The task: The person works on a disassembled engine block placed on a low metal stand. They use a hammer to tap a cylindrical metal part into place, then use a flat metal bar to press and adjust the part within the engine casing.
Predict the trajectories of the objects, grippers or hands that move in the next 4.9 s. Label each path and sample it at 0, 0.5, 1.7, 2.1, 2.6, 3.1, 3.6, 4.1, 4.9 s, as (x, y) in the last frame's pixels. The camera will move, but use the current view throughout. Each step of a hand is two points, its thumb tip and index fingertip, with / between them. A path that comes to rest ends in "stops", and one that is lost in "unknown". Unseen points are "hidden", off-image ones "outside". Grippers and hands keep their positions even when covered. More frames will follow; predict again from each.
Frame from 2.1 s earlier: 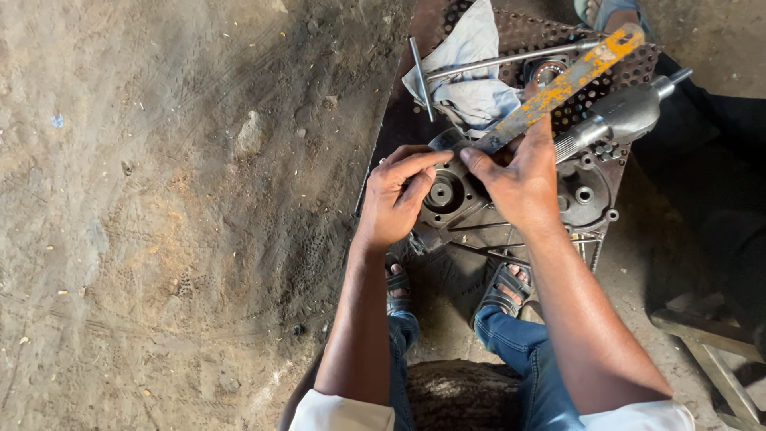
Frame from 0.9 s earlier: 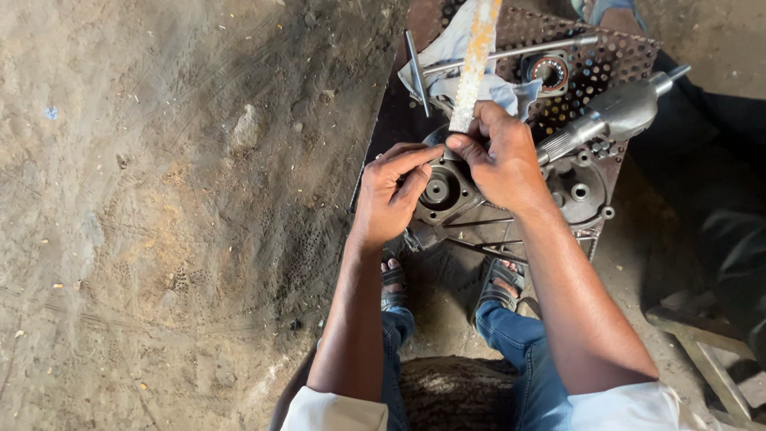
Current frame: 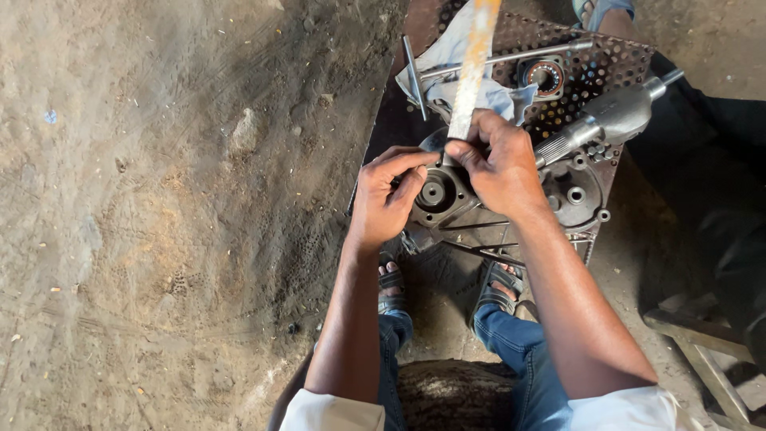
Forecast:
flat steel hacksaw blade with worn yellow paint: (472, 72) (472, 71) (457, 71) (455, 78) (464, 75) (466, 89) (466, 93) (468, 96) (526, 105)
right hand: (451, 147)/(464, 136) (452, 145)/(464, 138) (453, 156)/(457, 134) (454, 160)/(458, 143) (458, 161)/(462, 145) (458, 168)/(462, 153) (459, 173)/(462, 160) (460, 174)/(463, 162) (470, 176)/(478, 175)

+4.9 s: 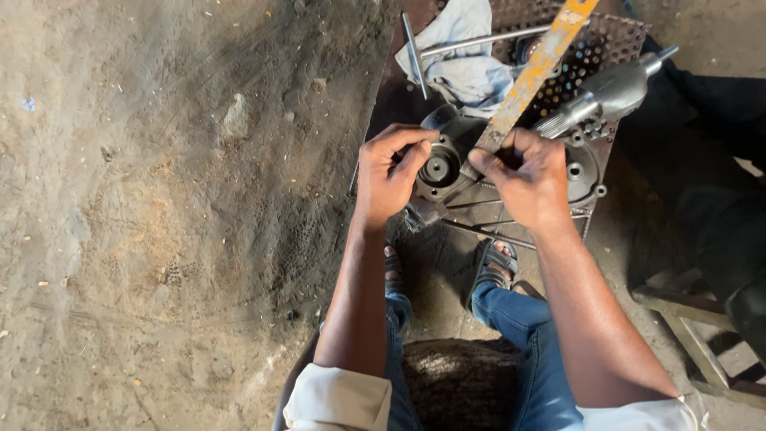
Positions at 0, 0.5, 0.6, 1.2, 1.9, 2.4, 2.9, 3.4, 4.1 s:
flat steel hacksaw blade with worn yellow paint: (531, 79) (493, 91) (553, 66) (337, 61) (374, 73) (398, 83) (396, 87) (406, 96) (394, 123)
left hand: (426, 142)/(434, 131) (423, 141)/(430, 131) (424, 141)/(430, 132) (409, 120)/(408, 115) (404, 127)/(406, 121) (421, 137)/(418, 140) (414, 147)/(414, 147) (418, 155)/(415, 156) (407, 177)/(406, 178)
right hand: (475, 153)/(482, 151) (463, 170)/(468, 164) (481, 146)/(488, 145) (456, 140)/(459, 112) (452, 139)/(454, 131) (453, 139)/(456, 129) (449, 143)/(450, 133) (600, 68)/(518, 56) (714, 79)/(646, 39)

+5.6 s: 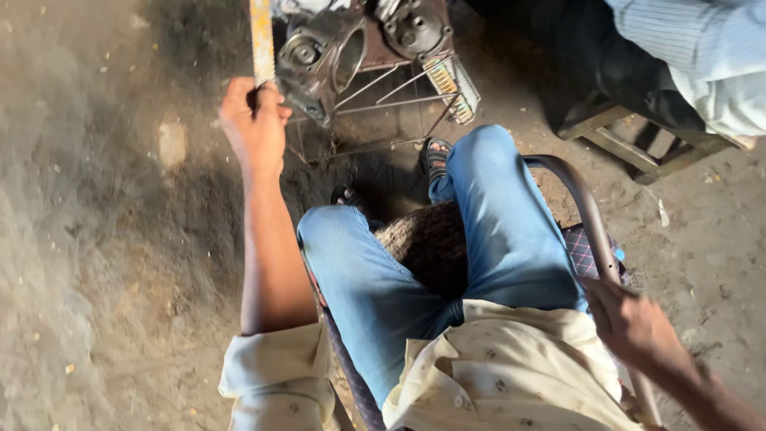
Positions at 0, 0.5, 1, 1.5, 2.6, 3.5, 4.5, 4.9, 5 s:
flat steel hacksaw blade with worn yellow paint: (262, 36) (291, 86) (278, 81) (266, 83) (266, 96) (267, 87) (266, 85) (270, 84) (273, 81)
pink and green packet: hidden hidden hidden hidden outside (669, 150) hidden hidden hidden
left hand: (268, 87)/(271, 91) (298, 119)/(300, 123) (291, 119)/(292, 121) (281, 119)/(282, 119) (281, 128)/(283, 126) (282, 126)/(283, 122) (282, 118)/(284, 119) stops
right hand: (586, 298)/(582, 277) (601, 372)/(588, 346) (595, 385)/(586, 364) (625, 368)/(615, 362) outside (646, 138)/(645, 140) (581, 331)/(575, 319) (593, 314)/(586, 310) (591, 312)/(587, 308)

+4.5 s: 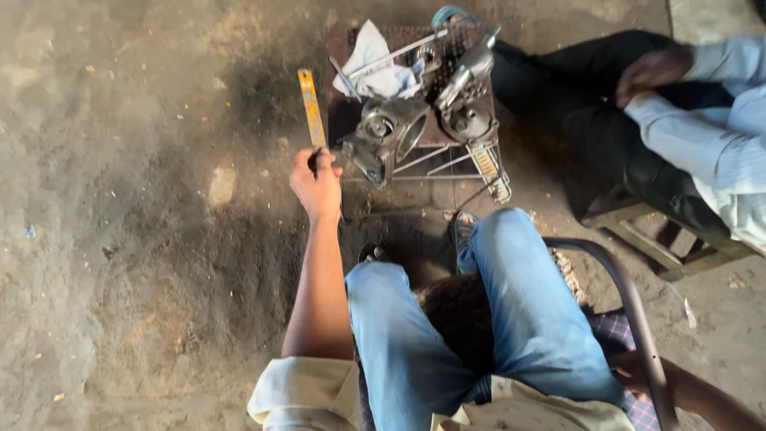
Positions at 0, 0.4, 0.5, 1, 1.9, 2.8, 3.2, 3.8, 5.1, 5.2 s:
flat steel hacksaw blade with worn yellow paint: (314, 120) (317, 119) (319, 115) (329, 128) (428, 70) (413, 65) (414, 60) (431, 53) (376, 55) (374, 53)
left hand: (324, 150)/(326, 151) (326, 148)/(327, 147) (327, 150)/(328, 148) (336, 160)/(337, 157) (394, 119)/(399, 119) (363, 126)/(363, 122) (360, 126)/(362, 124) (359, 139)/(362, 128) (363, 131)/(363, 128) (363, 130)/(362, 127)
right hand: (603, 379)/(596, 366) (616, 362)/(607, 357) (614, 360)/(609, 355) (638, 375)/(628, 375) (434, 125)/(423, 114) (403, 116)/(401, 77) (404, 109)/(402, 73) (401, 100)/(408, 89) (389, 105)/(383, 70) (389, 109)/(383, 69)

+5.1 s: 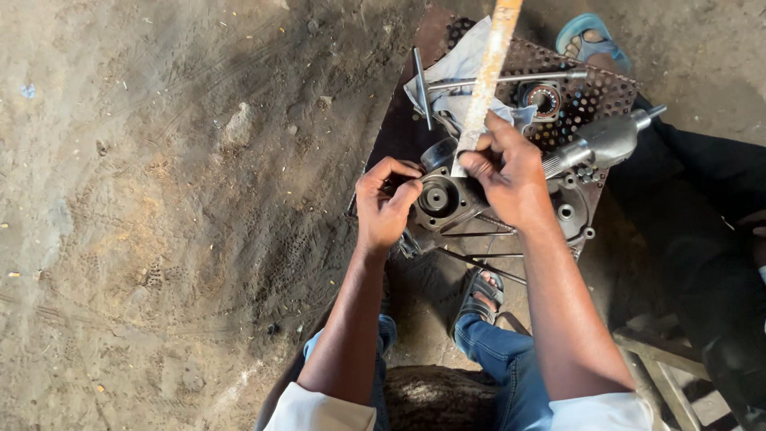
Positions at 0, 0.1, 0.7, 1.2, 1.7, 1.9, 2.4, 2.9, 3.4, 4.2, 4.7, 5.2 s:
flat steel hacksaw blade with worn yellow paint: (485, 84) (484, 80) (465, 85) (456, 84) (463, 85) (457, 86) (470, 85) (465, 85) (466, 89) (475, 102) (518, 108) (463, 97)
right hand: (465, 159)/(482, 110) (463, 164)/(483, 108) (461, 168)/(471, 113) (458, 170)/(467, 116) (458, 167)/(468, 114) (458, 168)/(467, 118) (460, 169)/(473, 119) (460, 169)/(469, 118) (462, 170)/(471, 121) (471, 186)/(479, 141) (451, 173)/(461, 164) (437, 174)/(442, 163)

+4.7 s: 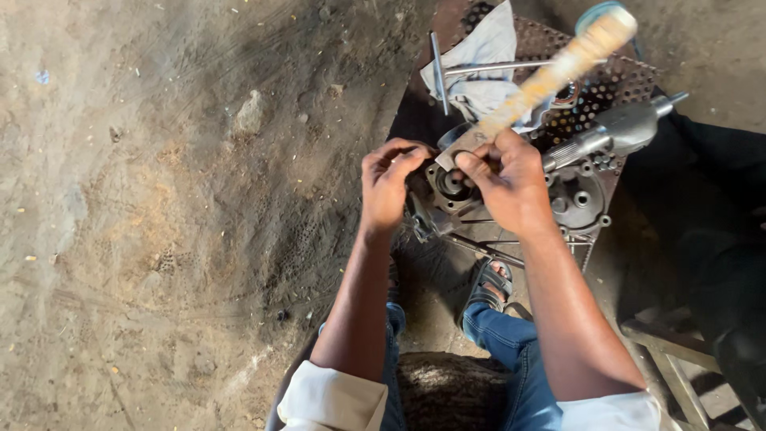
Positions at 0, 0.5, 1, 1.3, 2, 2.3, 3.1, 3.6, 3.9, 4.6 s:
flat steel hacksaw blade with worn yellow paint: (535, 91) (478, 79) (463, 83) (469, 83) (458, 87) (445, 93) (426, 101) stops
left hand: (418, 154)/(427, 153) (431, 160)/(431, 157) (425, 167)/(429, 157) (416, 166)/(426, 156) (421, 163)/(427, 158) (423, 164)/(429, 158) (444, 178)/(443, 172) stops
right hand: (464, 159)/(474, 149) (450, 159)/(455, 148) (449, 163)/(449, 125) (451, 164)/(449, 131) (452, 171)/(446, 140) (452, 172)/(447, 147) (455, 182)/(438, 151) (449, 176)/(435, 134) stops

